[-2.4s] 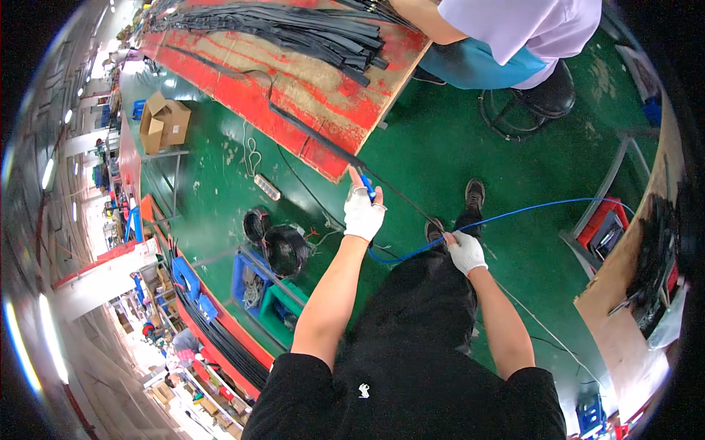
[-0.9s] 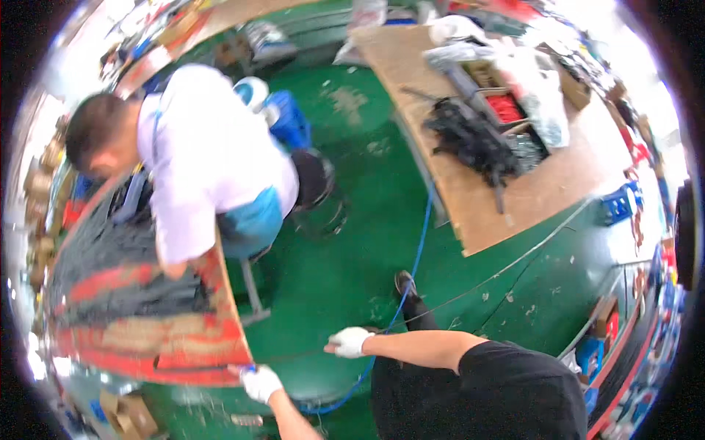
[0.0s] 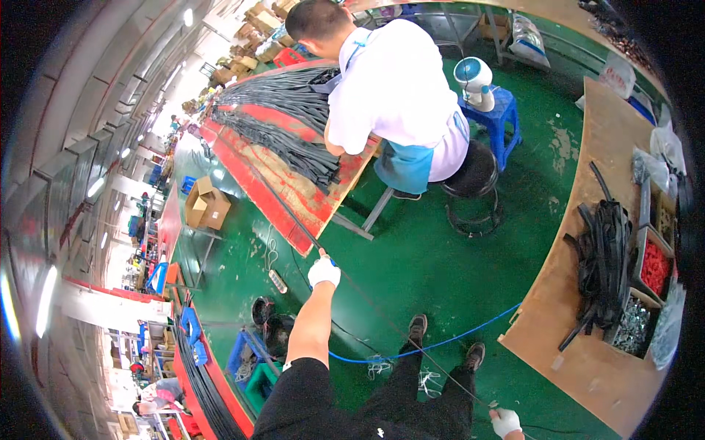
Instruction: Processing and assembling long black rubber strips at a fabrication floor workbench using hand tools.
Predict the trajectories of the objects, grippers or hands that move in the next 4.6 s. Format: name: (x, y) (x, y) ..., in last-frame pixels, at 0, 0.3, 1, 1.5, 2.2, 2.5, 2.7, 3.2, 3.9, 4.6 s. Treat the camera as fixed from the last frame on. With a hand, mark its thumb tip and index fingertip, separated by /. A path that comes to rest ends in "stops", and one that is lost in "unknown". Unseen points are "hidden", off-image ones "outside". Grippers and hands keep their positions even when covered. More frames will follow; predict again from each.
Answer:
long black rubber sleeve: (275, 198) (271, 205) (267, 197) (270, 197) (280, 194) (270, 189) (267, 191) (263, 183) (244, 181) (234, 179)
long thin metal wire: (424, 351) (430, 350) (424, 342) (431, 354) (444, 344) (427, 346) (434, 342) (411, 326) (428, 311) (369, 261)
blue air blow gun with hose: (329, 260) (326, 260) (336, 265) (338, 266) (352, 264) (356, 268) (358, 271) (350, 274) (338, 277) (330, 269)
left hand: (333, 267)/(320, 249) (328, 267)/(315, 250) (336, 270)/(325, 254) (338, 270)/(328, 255) (351, 271)/(340, 254) (346, 273)/(336, 258) (354, 275)/(344, 258) (347, 267)/(339, 256) (348, 253)/(342, 244) (343, 250)/(338, 236)
right hand: (489, 413)/(492, 416) (483, 391)/(486, 395) (489, 409)/(492, 410) (505, 428)/(504, 431) (467, 367)/(472, 371) (506, 417)/(503, 422) (500, 414)/(504, 411) (505, 435)/(508, 431) (474, 364)/(474, 364) (378, 272)/(382, 280)

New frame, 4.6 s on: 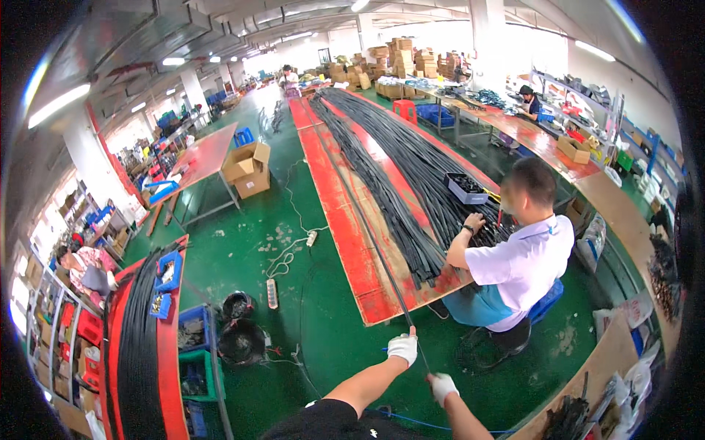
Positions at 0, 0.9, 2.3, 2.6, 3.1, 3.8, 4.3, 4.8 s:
long black rubber sleeve: (356, 206) (367, 196) (365, 189) (360, 189) stops
long thin metal wire: (425, 363) (434, 341) hidden hidden hidden hidden hidden hidden
blue air blow gun with hose: (387, 349) (403, 344) (389, 334) hidden hidden hidden hidden hidden
left hand: (410, 342)/(411, 327) (430, 336)/(427, 327) (413, 325)/(412, 309) (411, 325)/(410, 311) (414, 323)/(414, 308) (404, 311)/(403, 299) (400, 315)/(399, 301) (398, 321)/(396, 303)
right hand: (428, 376)/(425, 382) (432, 337)/(431, 342) (414, 319)/(411, 321) (410, 320)/(408, 323) (414, 317)/(412, 320) (409, 309)/(407, 310) (403, 312)/(402, 314) (397, 313)/(398, 314)

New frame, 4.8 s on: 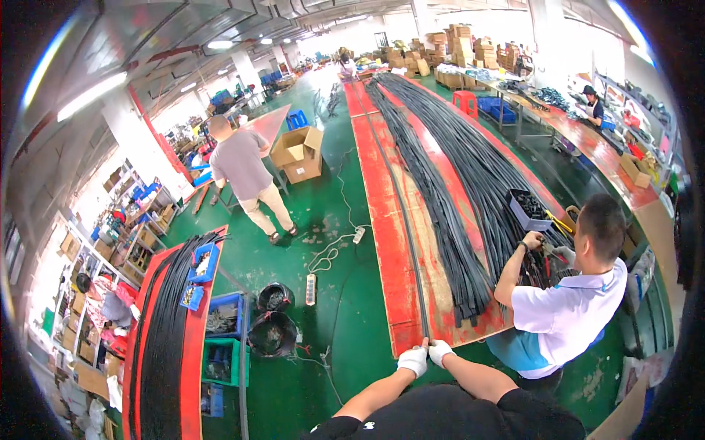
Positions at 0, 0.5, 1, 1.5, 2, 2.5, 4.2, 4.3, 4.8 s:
long black rubber sleeve: (402, 207) (393, 206) (406, 206) (406, 204) (405, 205) (405, 205) (402, 215) (401, 218) (405, 222)

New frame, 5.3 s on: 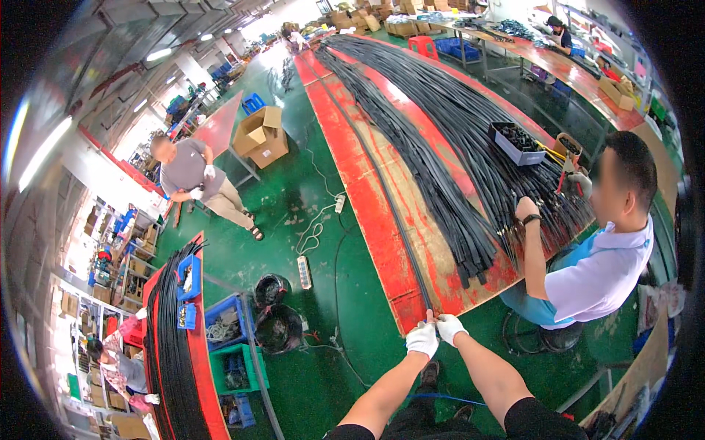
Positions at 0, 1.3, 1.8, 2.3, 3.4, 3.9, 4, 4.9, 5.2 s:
long thin metal wire: (436, 320) (440, 334) (443, 360) (441, 342) (453, 388) (451, 389) (452, 388) (449, 402) (452, 403)
right hand: (434, 321)/(436, 321) (440, 333)/(437, 337) (445, 371)/(446, 376) (442, 340)/(438, 343) (440, 338)/(435, 344) (438, 341)/(434, 347) (438, 340)/(434, 347) (441, 355)/(437, 359) (441, 353)/(437, 360)

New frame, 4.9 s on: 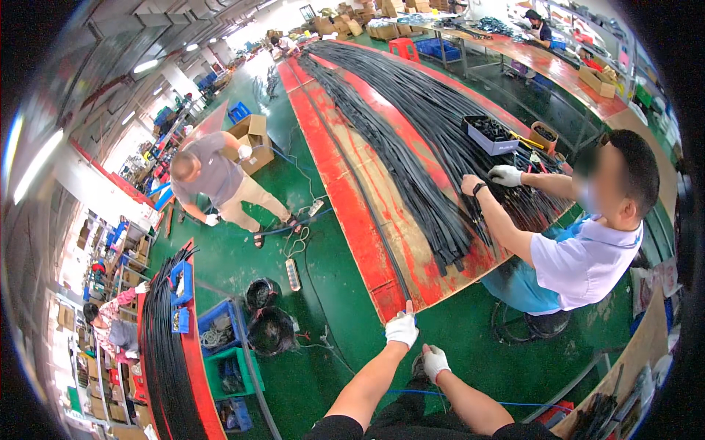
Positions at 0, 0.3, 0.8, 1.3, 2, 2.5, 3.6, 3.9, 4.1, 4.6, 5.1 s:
long black rubber sleeve: (355, 178) (355, 177) (354, 181) (358, 186) (359, 187) (354, 186) (349, 175) (349, 171) stops
long thin metal wire: (436, 390) (440, 391) (436, 387) (437, 393) (439, 406) (438, 397) (433, 384) (432, 367) (424, 350) (426, 348) (424, 363)
blue air blow gun with hose: (414, 321) (415, 325) (414, 329) (413, 323) (415, 327) (417, 337) (409, 317) (403, 296) (395, 279) (396, 283) (391, 280)
left hand: (412, 327)/(407, 301) (412, 332)/(408, 305) (411, 334)/(407, 308) (408, 326)/(405, 304) (409, 332)/(407, 307) (411, 342)/(408, 316) (406, 320)/(397, 295) (402, 301)/(392, 277) (392, 284)/(383, 261) (396, 288)/(385, 266) (389, 285)/(381, 264)
right hand: (424, 343)/(421, 348) (424, 341)/(421, 349) (424, 338)/(420, 343) (421, 341)/(417, 347) (425, 352)/(420, 361) (422, 344)/(418, 354) (412, 326)/(409, 331) (408, 305)/(407, 311) (399, 287)/(397, 295) (402, 286)/(399, 292) (401, 300)/(399, 306)

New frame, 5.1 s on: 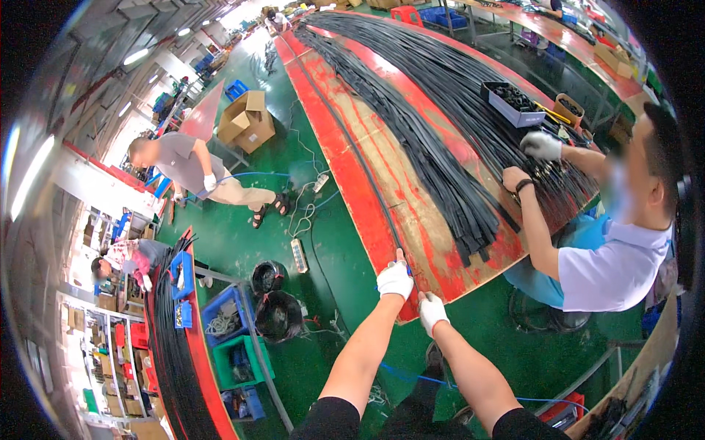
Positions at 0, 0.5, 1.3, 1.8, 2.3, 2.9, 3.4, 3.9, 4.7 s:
long black rubber sleeve: (351, 143) (353, 142) (350, 143) (368, 164) (361, 174) (378, 177) (374, 162) (388, 186) (366, 193)
long thin metal wire: (444, 363) (451, 358) (456, 317) (445, 344) (450, 346) (460, 374) (453, 314) (465, 376) (446, 359)
blue air blow gun with hose: (409, 271) (418, 272) (418, 261) (412, 273) (425, 291) (424, 286) (441, 293) (433, 294) (419, 301)
left hand: (406, 276)/(397, 252) (417, 278)/(407, 252) (416, 267)/(409, 242) (410, 274)/(402, 253) (420, 295)/(412, 272) (426, 290)/(414, 267) (435, 292)/(427, 270) (428, 296)/(422, 278) (414, 300)/(407, 284)
right hand: (421, 293)/(417, 299) (428, 279)/(422, 287) (470, 335)/(465, 344) (463, 386)/(460, 391) (469, 365)/(464, 375) (478, 426)/(477, 431) (458, 315)/(451, 323) (487, 436)/(485, 439) (461, 389)/(460, 394)

